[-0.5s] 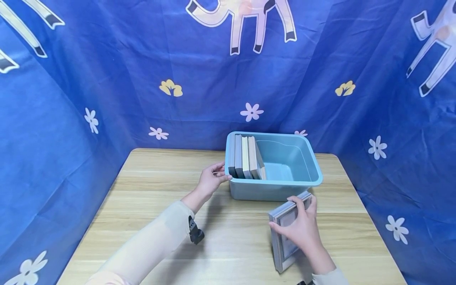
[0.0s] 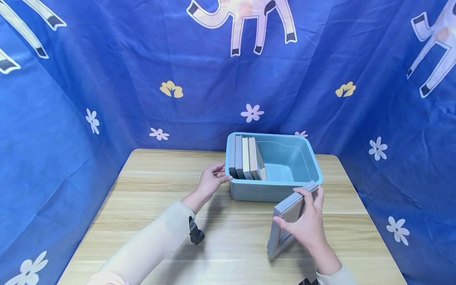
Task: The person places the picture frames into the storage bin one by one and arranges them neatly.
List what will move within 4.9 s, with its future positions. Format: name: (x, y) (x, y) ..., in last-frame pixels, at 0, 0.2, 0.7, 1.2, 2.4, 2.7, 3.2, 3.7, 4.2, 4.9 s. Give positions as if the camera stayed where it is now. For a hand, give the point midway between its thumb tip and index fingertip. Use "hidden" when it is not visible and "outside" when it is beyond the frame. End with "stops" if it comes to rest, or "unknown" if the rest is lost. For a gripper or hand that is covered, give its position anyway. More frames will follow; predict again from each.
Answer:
gray picture frame: (291, 220) (291, 212) (294, 189) (293, 161) (286, 145) (283, 148) (281, 153) (274, 155) (270, 157) (264, 158)
right hand: (274, 204) (275, 198) (285, 176) (285, 149) (273, 135) (269, 140) (263, 148) (256, 157) (253, 161) (249, 166)

